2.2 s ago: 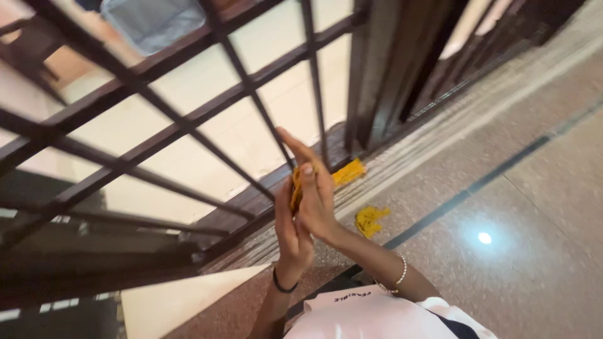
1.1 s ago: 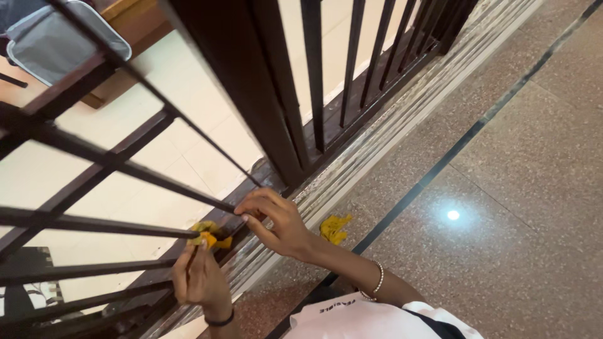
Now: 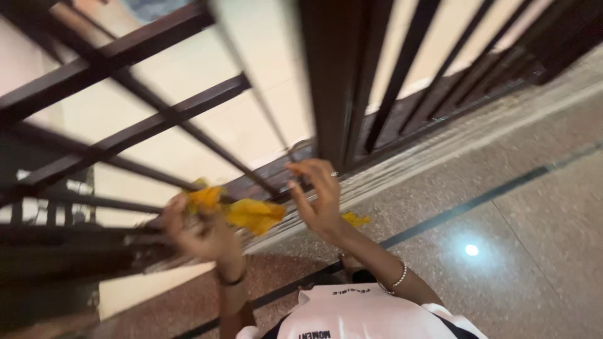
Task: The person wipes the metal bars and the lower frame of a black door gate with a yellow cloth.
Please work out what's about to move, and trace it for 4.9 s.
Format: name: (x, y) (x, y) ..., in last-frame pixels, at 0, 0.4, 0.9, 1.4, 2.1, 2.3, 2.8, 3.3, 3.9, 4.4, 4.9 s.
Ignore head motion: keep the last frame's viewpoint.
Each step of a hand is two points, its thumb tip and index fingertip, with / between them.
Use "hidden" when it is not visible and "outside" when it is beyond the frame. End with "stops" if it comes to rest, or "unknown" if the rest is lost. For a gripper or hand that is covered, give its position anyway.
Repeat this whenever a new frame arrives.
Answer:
yellow cloth: (231, 207) (259, 200) (213, 218) (174, 200) (209, 246) (195, 262) (214, 297) (265, 267) (244, 265) (209, 196) (202, 241)
left hand: (211, 200)/(183, 203) (257, 196)/(241, 187) (202, 191)/(175, 171) (179, 182)/(192, 173) (182, 246)/(189, 217) (174, 277)/(180, 256) (171, 319)/(186, 290) (243, 300)/(211, 273) (188, 289)/(226, 275) (200, 199)/(197, 175) (195, 238)/(182, 233)
right hand: (292, 183)/(291, 168) (276, 198)/(279, 157) (293, 130)/(302, 144) (281, 141)/(300, 152) (293, 153)/(303, 160) (293, 139)/(301, 148) (238, 286)/(224, 271) (289, 257)/(274, 247) (276, 239)/(267, 233) (312, 213)/(301, 200) (318, 191)/(319, 163)

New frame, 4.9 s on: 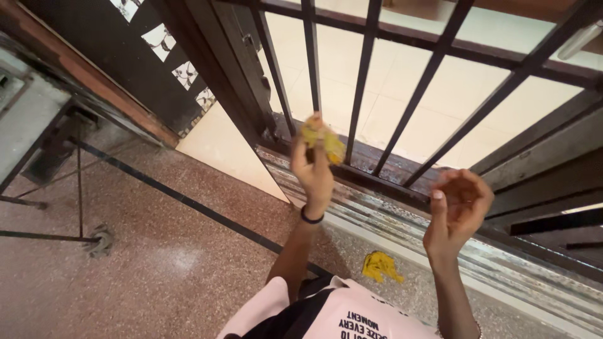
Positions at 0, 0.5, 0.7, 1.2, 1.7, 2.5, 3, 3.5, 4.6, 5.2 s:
yellow cloth: (322, 139) (309, 118) (280, 126) (285, 116) (276, 156) (301, 173) (335, 169) (351, 118) (370, 108) (425, 113)
left hand: (320, 133)/(319, 120) (307, 117)/(318, 102) (282, 122)/(277, 107) (279, 114)/(287, 95) (269, 153)/(271, 143) (309, 170)/(300, 169) (330, 167)/(328, 152) (382, 121)/(363, 102) (387, 110)/(384, 112) (441, 107)/(413, 76)
right hand: (438, 188)/(464, 169) (395, 168)/(420, 150) (423, 149)/(418, 154) (436, 167)/(431, 170) (448, 162)/(443, 165) (429, 157)/(428, 159) (421, 163)/(419, 165) (424, 164)/(421, 165) (433, 161)/(430, 163) (445, 183)/(425, 160)

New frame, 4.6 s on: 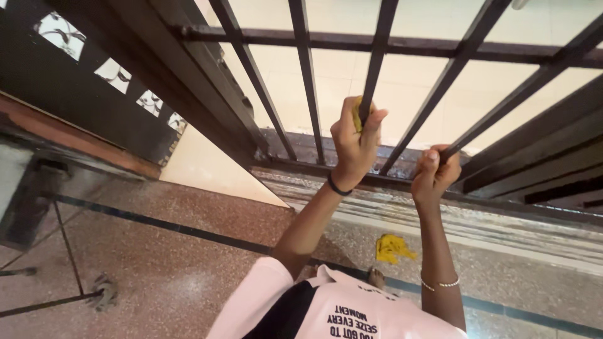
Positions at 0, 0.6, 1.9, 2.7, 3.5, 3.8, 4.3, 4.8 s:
yellow cloth: (361, 115) (419, 111) (336, 230) (299, 131) (253, 133) (255, 158) (240, 178) (252, 166)
left hand: (379, 115)/(375, 116) (433, 100)/(400, 78) (346, 224)/(343, 198) (294, 139)/(295, 138) (246, 142)/(244, 133) (248, 163)/(248, 153) (225, 173)/(230, 160) (242, 169)/(233, 156)
right hand: (434, 153)/(431, 155) (453, 177)/(426, 154) (352, 230)/(349, 217) (366, 191)/(422, 161) (364, 188)/(384, 158) (360, 190)/(378, 159) stops

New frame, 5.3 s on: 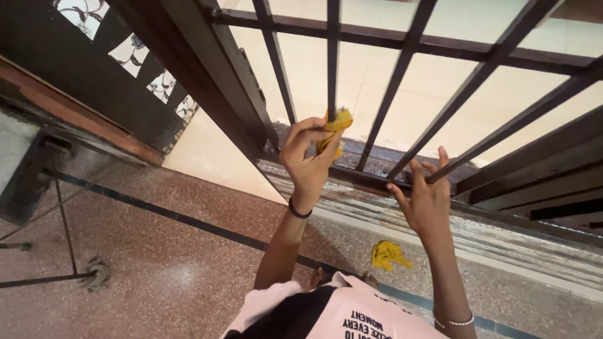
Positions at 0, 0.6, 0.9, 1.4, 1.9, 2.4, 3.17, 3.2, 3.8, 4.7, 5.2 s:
yellow cloth: (334, 130) (377, 129) (355, 168) (306, 169) (327, 118) (279, 145) (221, 90) (227, 92) (265, 139) (301, 127) (327, 160)
left hand: (338, 136)/(329, 134) (369, 130)/(367, 124) (352, 166)/(347, 156) (287, 158)/(295, 140) (330, 122)/(326, 113) (276, 139)/(268, 130) (235, 87)/(220, 86) (238, 81)/(226, 79) (261, 130)/(251, 123) (295, 128)/(285, 115) (324, 164)/(323, 153)
right hand: (390, 185)/(412, 160) (394, 191)/(408, 161) (391, 189)/(404, 160) (393, 191)/(429, 164) (399, 185)/(428, 159) (404, 181)/(420, 162) (417, 167)/(417, 176) (417, 167)/(418, 177) (415, 158)/(412, 168) (410, 158)/(413, 175) (411, 163)/(416, 175)

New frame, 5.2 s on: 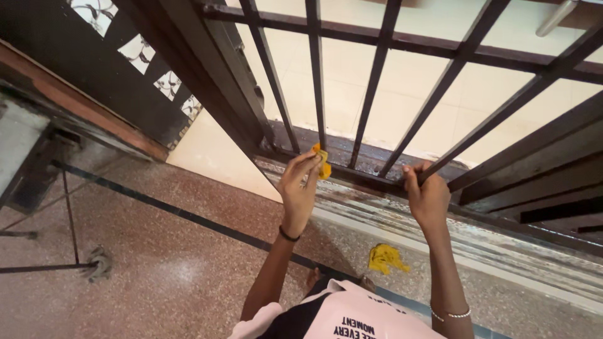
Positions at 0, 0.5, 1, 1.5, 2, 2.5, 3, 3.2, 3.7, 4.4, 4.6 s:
yellow cloth: (321, 162) (349, 153) (360, 204) (417, 167) (413, 140) (493, 145) (439, 207) (400, 262) (286, 169) (313, 172) (271, 155)
left hand: (318, 166)/(318, 155) (349, 155)/(351, 152) (347, 192)/(349, 182) (330, 192)/(335, 187) (293, 189)/(300, 187) (296, 202)/(301, 203) (343, 220)/(351, 210) (388, 249)/(396, 228) (286, 170)/(278, 160) (326, 176)/(321, 165) (276, 159)/(274, 149)
right hand: (406, 166)/(411, 178) (399, 176)/(399, 176) (394, 207)/(389, 183) (435, 173)/(435, 158) (414, 140)/(411, 120) (484, 141)/(524, 114) (434, 198)/(442, 169) (393, 234)/(399, 203) (403, 220)/(416, 186) (422, 158)/(411, 165) (423, 160)/(414, 166)

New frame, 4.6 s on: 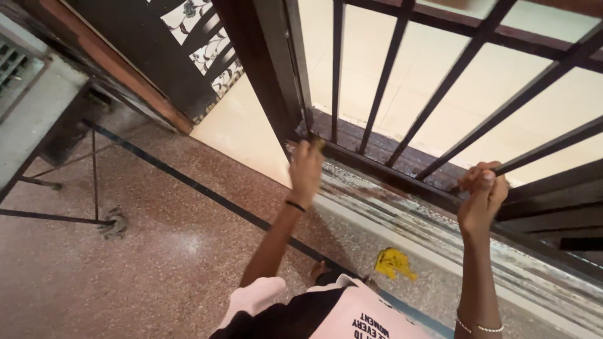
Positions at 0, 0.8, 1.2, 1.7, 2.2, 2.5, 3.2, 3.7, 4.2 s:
yellow cloth: (317, 145) (341, 159) (333, 154) (415, 185) (347, 161) (337, 165) (316, 136) (293, 107) (287, 57)
left hand: (321, 150)/(320, 140) (348, 168)/(351, 155) (332, 160)/(342, 151) (415, 201)/(415, 187) (348, 171)/(345, 163) (328, 160)/(333, 147) (321, 139)/(314, 133) (306, 103)/(303, 95) (311, 52)/(309, 51)
right hand: (493, 172)/(477, 177) (490, 172)/(481, 192) (477, 170)/(481, 188) (469, 167)/(474, 184) (459, 167)/(464, 182) (470, 168)/(475, 184) (477, 174)/(479, 191) (475, 174)/(475, 192) (478, 180)/(478, 202)

